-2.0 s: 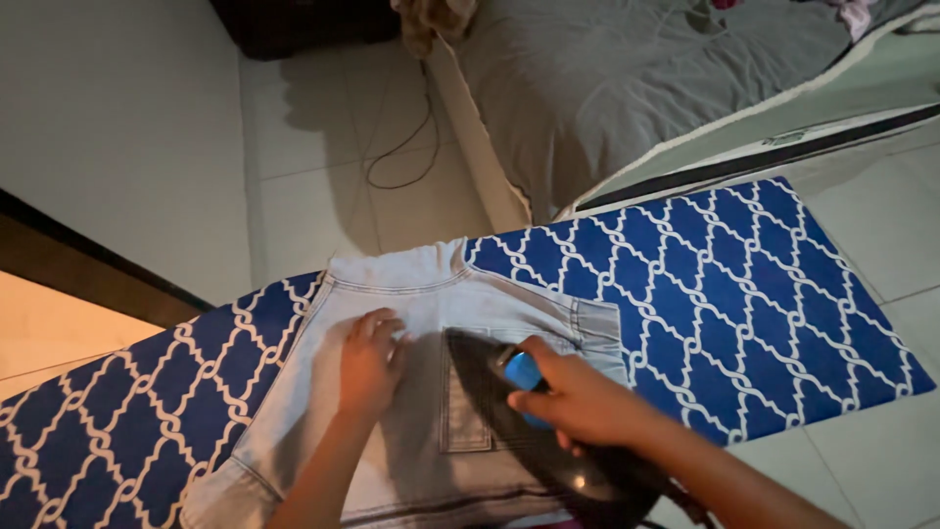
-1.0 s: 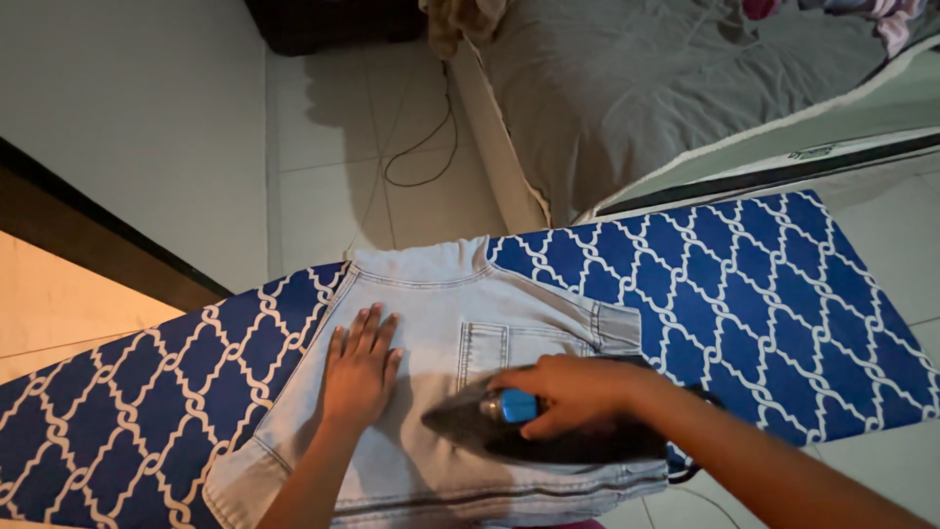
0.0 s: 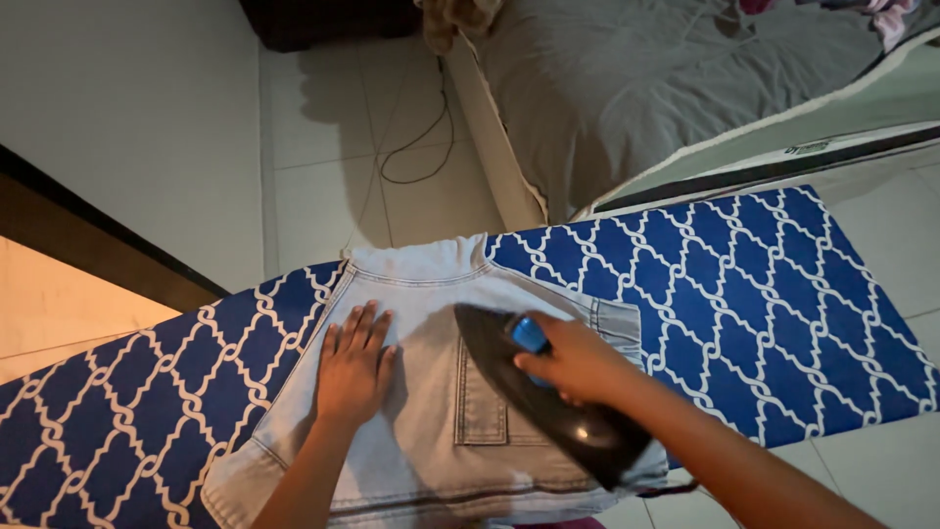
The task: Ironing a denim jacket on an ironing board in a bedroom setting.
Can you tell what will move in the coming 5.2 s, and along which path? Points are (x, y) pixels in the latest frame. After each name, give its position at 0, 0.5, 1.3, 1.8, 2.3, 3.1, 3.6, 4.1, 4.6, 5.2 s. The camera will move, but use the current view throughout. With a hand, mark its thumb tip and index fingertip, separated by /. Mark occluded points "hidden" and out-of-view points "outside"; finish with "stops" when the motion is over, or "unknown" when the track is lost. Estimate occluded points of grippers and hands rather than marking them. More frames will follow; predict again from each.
black iron with blue button: (549, 391) (523, 349) (437, 386) (420, 400) (431, 332) (424, 373) (412, 376) (410, 388) (408, 345) (536, 288)
left hand: (392, 349)/(386, 312) (352, 347)/(316, 320) (334, 345)/(318, 349) (331, 346)/(322, 357) (329, 341)/(325, 348) (331, 344)/(329, 356) (328, 340)/(329, 349) (329, 344)/(329, 349) (332, 344)/(330, 354) (326, 342)/(321, 354)
right hand: (519, 364)/(517, 332) (488, 337)/(483, 306) (399, 331)/(416, 318) (402, 332)/(423, 321) (421, 256)/(445, 257) (381, 317)/(396, 300) (365, 318)/(380, 304) (361, 333)/(375, 315) (375, 278)/(397, 271) (510, 223)/(518, 236)

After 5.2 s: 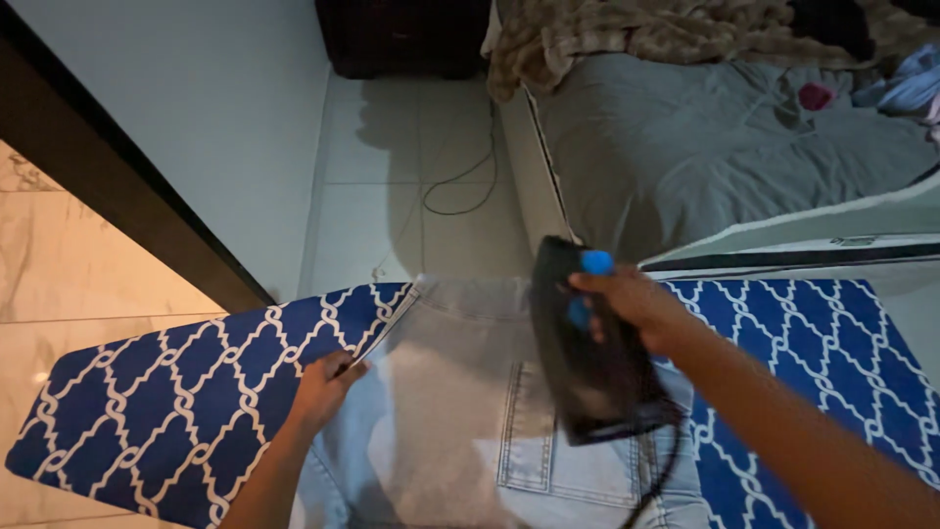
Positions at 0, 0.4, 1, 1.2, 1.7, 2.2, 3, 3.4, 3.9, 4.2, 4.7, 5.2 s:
black iron with blue button: (593, 345) (714, 371) (789, 363) (809, 348) (824, 358) (845, 370) stops
light blue denim jacket: (482, 414) (482, 414) (482, 414) (482, 414) (482, 414) (482, 414) (479, 435) (481, 437) (469, 445) (477, 455) (447, 466) (427, 451)
left hand: (364, 363)/(356, 374) (358, 352)/(345, 367) (376, 338)/(362, 336) (385, 337)/(369, 333) (392, 335)/(378, 329) (401, 342)/(385, 332) (336, 406)/(321, 394) (352, 410)/(338, 412) (348, 420)/(343, 416) (355, 421)/(350, 406) (274, 426)/(302, 451) (266, 384)/(321, 411)
right hand: (572, 277)/(577, 291) (697, 331)/(705, 337) (856, 363)/(854, 318) (853, 356)/(881, 331) (926, 386)/(882, 362) outside/(930, 395) (687, 364)/(686, 359) (510, 386)/(506, 372) (397, 385)/(371, 360) (368, 433)/(340, 397) (334, 415)/(354, 393) (414, 272)/(437, 269)

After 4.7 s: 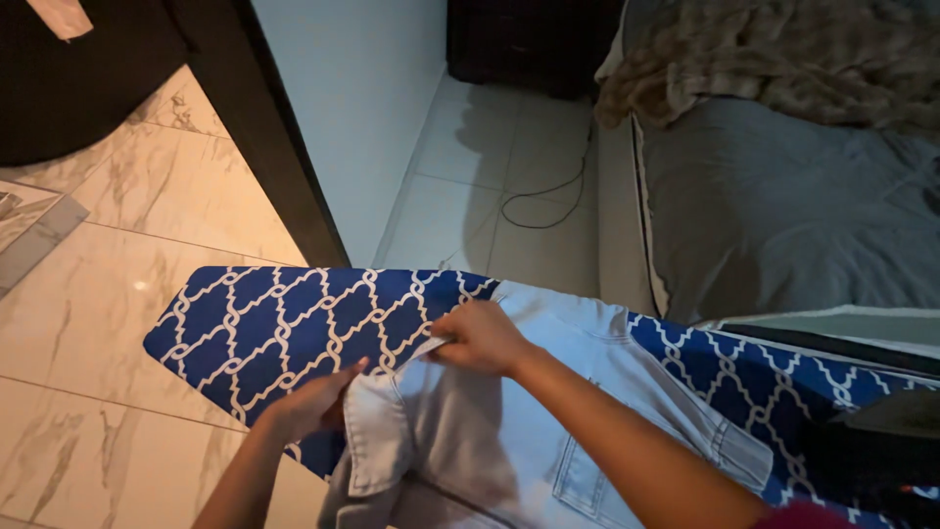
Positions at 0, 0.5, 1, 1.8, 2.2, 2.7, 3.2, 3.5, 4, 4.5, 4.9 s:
light blue denim jacket: (529, 423) (517, 400) (530, 387) (561, 323) (699, 476) hidden hidden hidden outside outside outside
left hand: (363, 360)/(378, 389) (368, 321)/(401, 360) (423, 361)/(432, 351) (461, 156)/(451, 181) (463, 151)/(442, 203) (528, 363)/(490, 365) (580, 461)/(564, 449) outside outside outside outside
right hand: (427, 359)/(445, 347) (521, 257)/(539, 260) (595, 237)/(617, 247) (716, 222)/(717, 251) (852, 294)/(815, 299) outside outside outside outside outside outside

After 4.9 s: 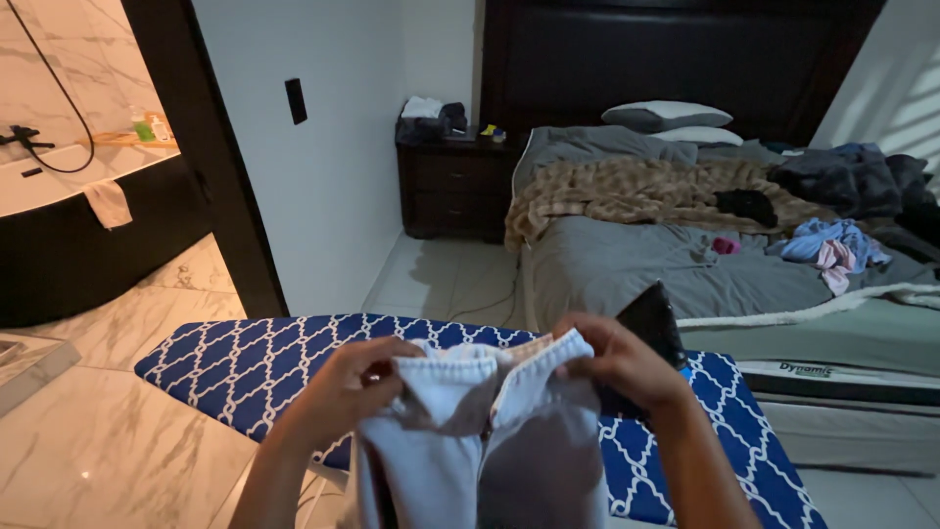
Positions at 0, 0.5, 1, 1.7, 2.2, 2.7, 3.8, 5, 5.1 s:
light blue denim jacket: (479, 444) (477, 438) (481, 457) (484, 432) (489, 424) (478, 394) (473, 394) (464, 453) (461, 434)
left hand: (399, 386)/(420, 360) (396, 342)/(412, 327) (335, 351)/(341, 343) (397, 327)/(368, 311) (406, 323)/(394, 313) (411, 310)/(402, 300) (419, 314)/(411, 304) (404, 362)/(401, 341) (408, 344)/(405, 325)
right hand: (562, 376)/(552, 351) (563, 351)/(558, 334) (589, 361)/(581, 344) (576, 301)/(578, 302) (563, 310)/(572, 310) (555, 317)/(560, 314) (533, 322)/(533, 325) (538, 376)/(538, 379) (534, 359)/(535, 360)

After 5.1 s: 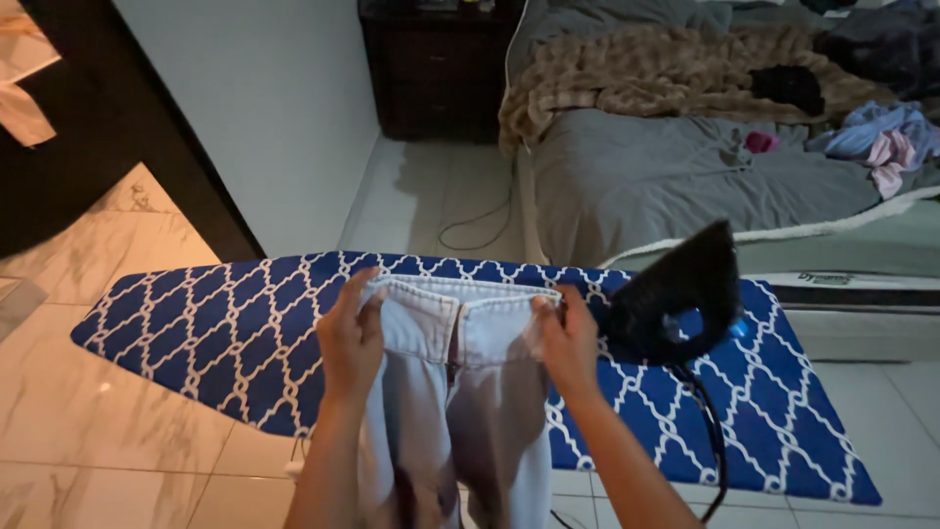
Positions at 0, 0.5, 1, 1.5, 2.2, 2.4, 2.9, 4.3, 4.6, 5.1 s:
black iron with blue button: (676, 300) (676, 300) (676, 300) (676, 300) (676, 300) (662, 292) (593, 254) (455, 263) (491, 266) (456, 270)
light blue denim jacket: (455, 400) (451, 372) (456, 360) (466, 367) (451, 380) stops
left hand: (379, 294)/(372, 271) (396, 285)/(396, 272) (430, 302)/(427, 290) (471, 340)/(481, 312) (454, 337)/(470, 312) (451, 339)/(464, 318) (428, 326)/(430, 298) (392, 332)/(396, 332) (396, 323)/(397, 325) (404, 317)/(400, 334)
right hand: (539, 299)/(539, 298) (520, 303)/(525, 296) (511, 310)/(518, 309) (529, 314)/(532, 314) (672, 369)/(693, 395) (656, 346)/(690, 345) (612, 291)/(629, 287) (456, 282)/(459, 267) (496, 289)/(498, 275) (454, 287)/(463, 268)

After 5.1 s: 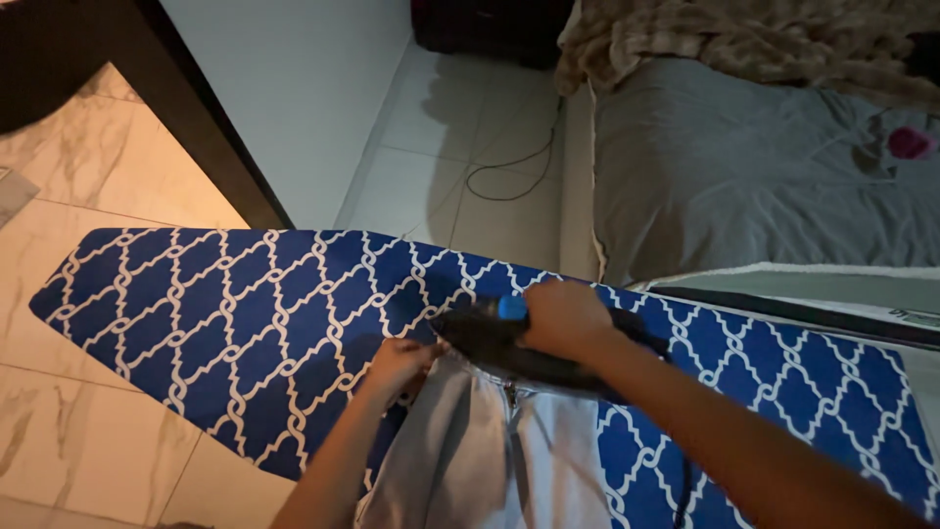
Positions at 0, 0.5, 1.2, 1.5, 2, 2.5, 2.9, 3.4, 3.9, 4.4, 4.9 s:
black iron with blue button: (539, 347) (529, 340) (602, 352) (577, 344) (525, 337) (565, 335) (641, 338) (689, 356) (757, 349) (769, 356) (811, 371)
left hand: (443, 346)/(435, 363) (438, 347)/(427, 359) (436, 350)/(429, 355) (435, 350)/(430, 356) (437, 349)/(429, 352) (438, 345)/(431, 351) (439, 347)/(427, 351) (437, 349)/(421, 355) (435, 353)/(419, 360) (430, 355)/(417, 369) (420, 355)/(410, 366)
right hand: (521, 343)/(534, 314) (515, 337)/(527, 305) (591, 353)/(595, 323) (564, 342)/(568, 315) (512, 330)/(525, 299) (551, 339)/(555, 303) (619, 337)/(633, 311) (680, 337)/(711, 316) (770, 349)/(797, 363) (779, 401)/(821, 403) (821, 398)/(841, 402)

